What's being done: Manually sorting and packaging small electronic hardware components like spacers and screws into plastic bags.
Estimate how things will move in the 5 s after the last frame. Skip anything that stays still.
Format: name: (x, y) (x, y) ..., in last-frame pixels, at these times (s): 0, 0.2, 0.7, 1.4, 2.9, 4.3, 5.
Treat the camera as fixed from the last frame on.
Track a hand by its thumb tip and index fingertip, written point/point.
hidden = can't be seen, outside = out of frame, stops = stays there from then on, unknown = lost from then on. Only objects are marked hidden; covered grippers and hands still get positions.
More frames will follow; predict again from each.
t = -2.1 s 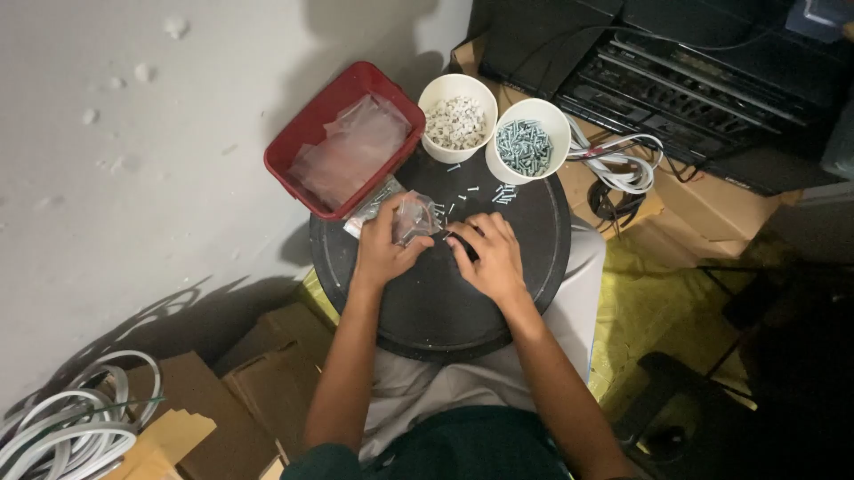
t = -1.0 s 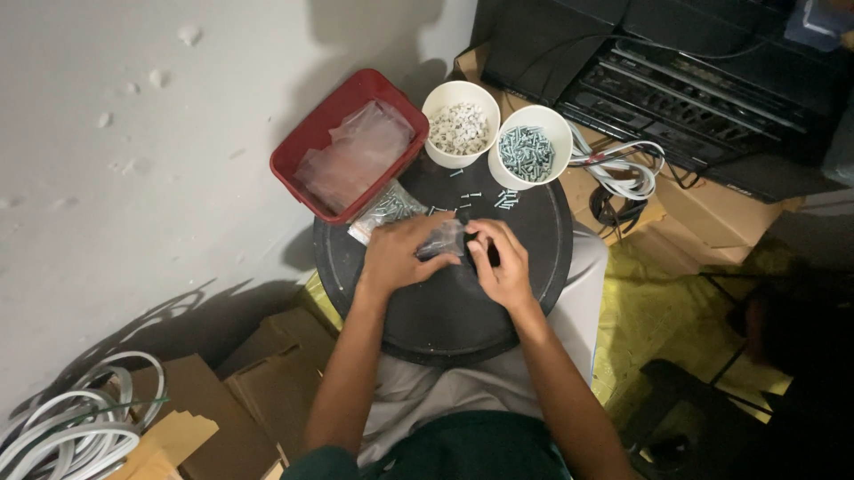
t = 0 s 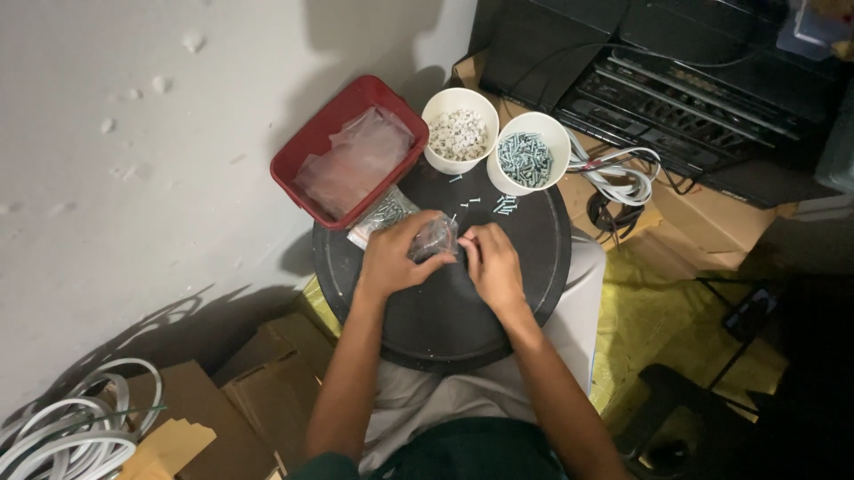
small clear zip bag: (435, 237) (441, 242) (428, 235) (439, 242) (432, 233) (410, 225) (415, 228)
small silver screw: (474, 200) (474, 200) (474, 200) (476, 230) hidden hidden hidden
left hand: (454, 258)/(439, 213) (458, 258)/(450, 221) (447, 254)/(429, 212) (456, 259)/(444, 220) (447, 251)/(433, 214) (419, 238)/(413, 209) (426, 238)/(419, 211)
right hand: (461, 237)/(465, 237) (469, 244)/(469, 245) (481, 218)/(476, 196) (480, 228)/(480, 228) (472, 225)/(464, 217) (467, 230)/(465, 219) (461, 215)/(476, 203)

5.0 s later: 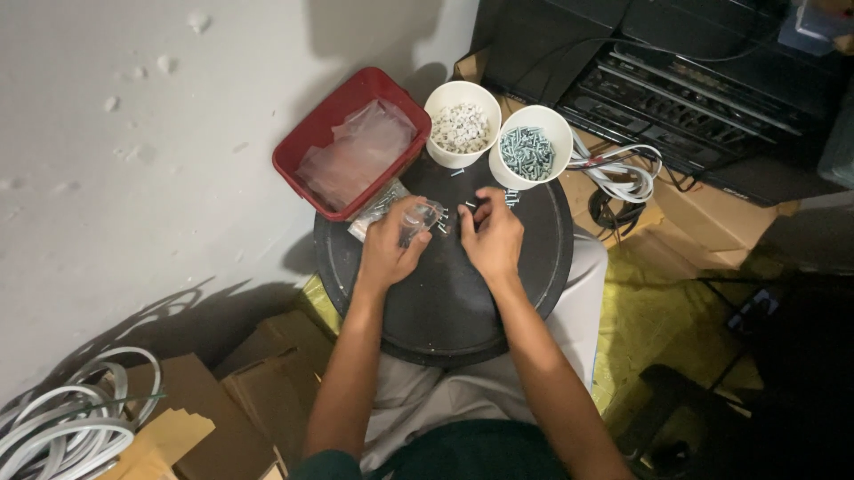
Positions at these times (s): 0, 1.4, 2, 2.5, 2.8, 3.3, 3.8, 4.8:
small clear zip bag: (418, 220) (421, 221) (423, 220) (437, 226) (428, 222) (404, 216) (416, 221) (410, 223)
small silver screw: (458, 172) (458, 172) (460, 194) (457, 211) hidden hidden hidden hidden
left hand: (429, 230)/(422, 203) (426, 235)/(426, 206) (430, 231)/(427, 204) (453, 239)/(435, 207) (443, 235)/(424, 205) (426, 225)/(403, 192) (438, 237)/(415, 198) (437, 242)/(411, 198)
right hand: (464, 210)/(479, 197) (467, 193)/(463, 169) (463, 198)/(465, 196) (469, 213)/(466, 217) (469, 214)/(463, 212) (442, 229)/(444, 230) (458, 221)/(459, 220) (443, 230)/(444, 229)

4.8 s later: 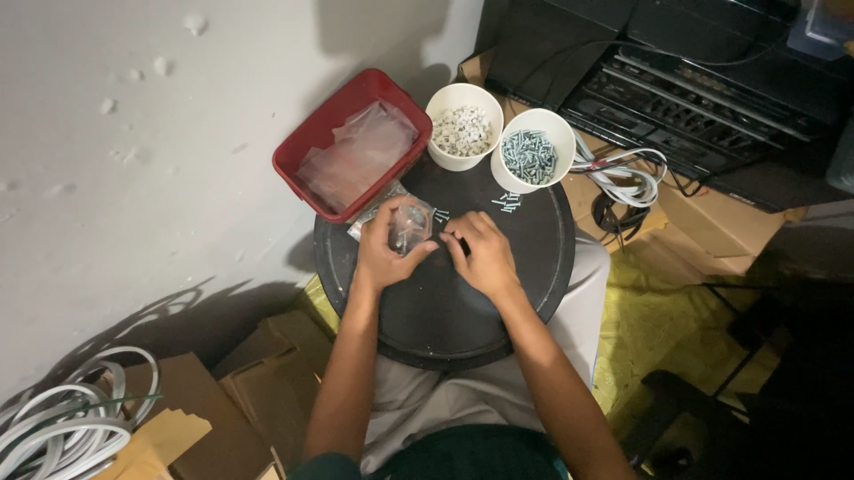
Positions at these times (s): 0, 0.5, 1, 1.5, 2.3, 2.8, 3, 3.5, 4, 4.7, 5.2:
small clear zip bag: (410, 227) (437, 234) (417, 228) (417, 231) (425, 228) (418, 226) (419, 227) (429, 229) (417, 226) stops
left hand: (437, 245)/(411, 201) (454, 250)/(446, 213) (439, 245)/(424, 201) (440, 247)/(422, 198) (441, 242)/(428, 200) (437, 240)/(423, 198) (440, 240)/(424, 199) (449, 242)/(435, 203) (435, 236)/(422, 200) (442, 239)/(427, 203) (441, 239)/(424, 203)
right hand: (443, 233)/(445, 233) (470, 228)/(467, 227) (449, 226)/(445, 216) (452, 227)/(454, 223) (464, 223)/(460, 216) (459, 224)/(455, 220) (453, 224)/(456, 223) (459, 228)/(458, 223) (449, 218)/(451, 216) (467, 221)/(463, 219) (446, 226)/(447, 225)

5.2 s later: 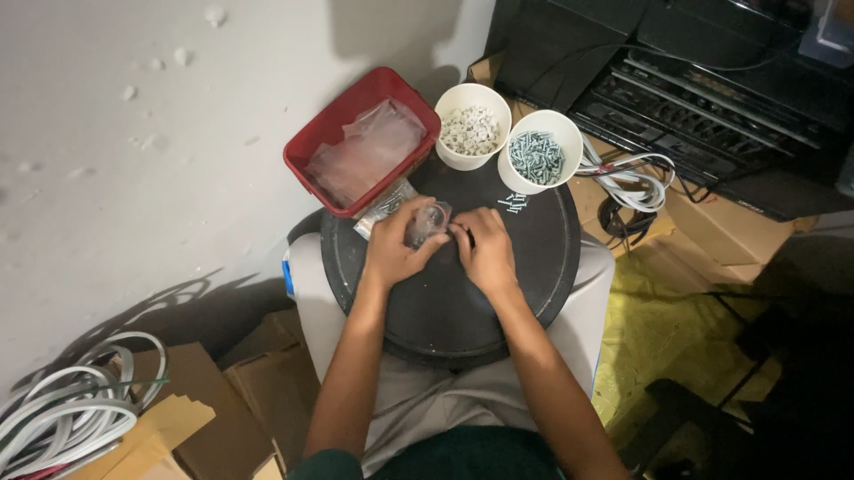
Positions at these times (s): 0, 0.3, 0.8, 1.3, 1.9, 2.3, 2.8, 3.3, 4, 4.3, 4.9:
small clear zip bag: (428, 223) (439, 228) (438, 233) (454, 226) (480, 217) (473, 213) (481, 208) (485, 218) (475, 234) stops
left hand: (448, 236)/(432, 200) (457, 241)/(443, 204) (457, 242)/(441, 210) (478, 236)/(451, 203) (482, 250)/(465, 195) (477, 234)/(464, 197) (475, 232)/(467, 201) (479, 242)/(476, 210) (463, 218)/(463, 214) (454, 213)/(461, 219) (461, 215)/(463, 214)
right hand: (453, 224)/(454, 223) (481, 215)/(479, 215) (473, 227)/(469, 223) (457, 242)/(464, 216) (489, 218)/(490, 215) (480, 224)/(488, 225) (487, 222)/(492, 227) (507, 218)/(505, 225) (487, 220)/(487, 220) (497, 220)/(494, 225) (501, 219)/(494, 229)

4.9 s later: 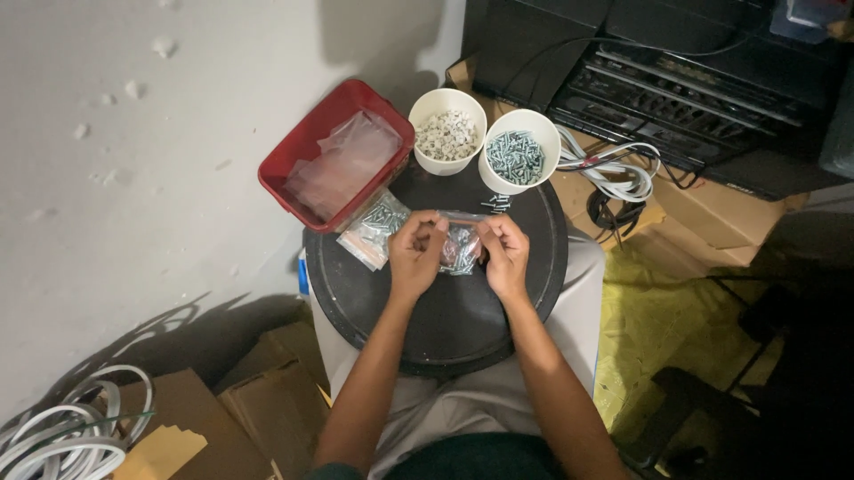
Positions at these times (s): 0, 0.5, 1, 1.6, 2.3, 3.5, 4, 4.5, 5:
small clear zip bag: (460, 243) (456, 252) (460, 255) (461, 257) (422, 249) (371, 230) (376, 219) (380, 220) (374, 227)
left hand: (443, 222)/(444, 221) (444, 226)/(446, 226) (454, 232)/(457, 229) (458, 236)/(459, 234) (395, 243)/(401, 239) (365, 250)/(355, 235) (411, 248)/(388, 209) (421, 260)/(390, 211) (457, 257)/(450, 212)
right hand: (483, 223)/(477, 233) (467, 228)/(468, 228) (467, 230)/(468, 232) (463, 231)/(466, 238) (444, 254)/(444, 247) (385, 201)/(382, 194) (429, 215)/(414, 202) (486, 234)/(482, 226) (502, 215)/(503, 211)

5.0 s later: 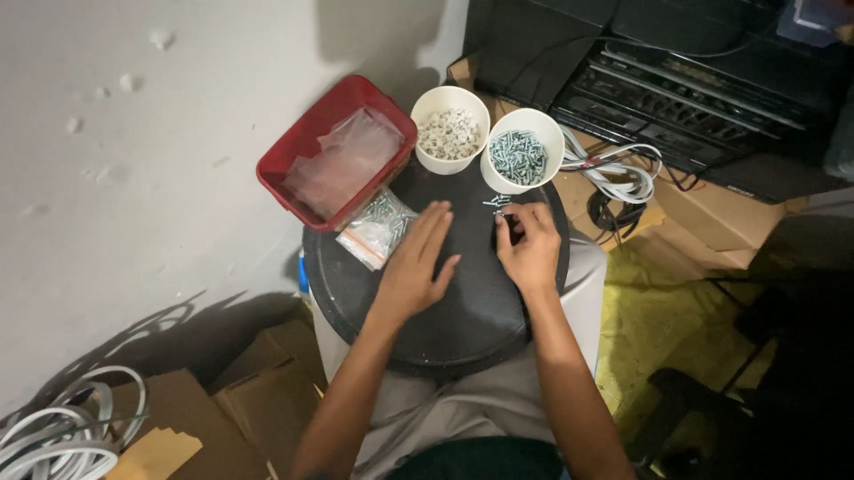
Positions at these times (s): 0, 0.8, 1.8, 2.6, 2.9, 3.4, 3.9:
left hand: (459, 258)/(452, 213) (444, 223)/(437, 184) (443, 223)/(441, 188) (441, 223)/(442, 189) (438, 222)/(444, 190) (447, 225)/(460, 202) (458, 237)/(473, 233)
right hand: (504, 217)/(506, 212) (475, 229)/(471, 227) (507, 213)/(509, 208) (509, 208)/(511, 201) (496, 209)/(498, 199) (458, 244)/(449, 242) (503, 159)/(497, 138)

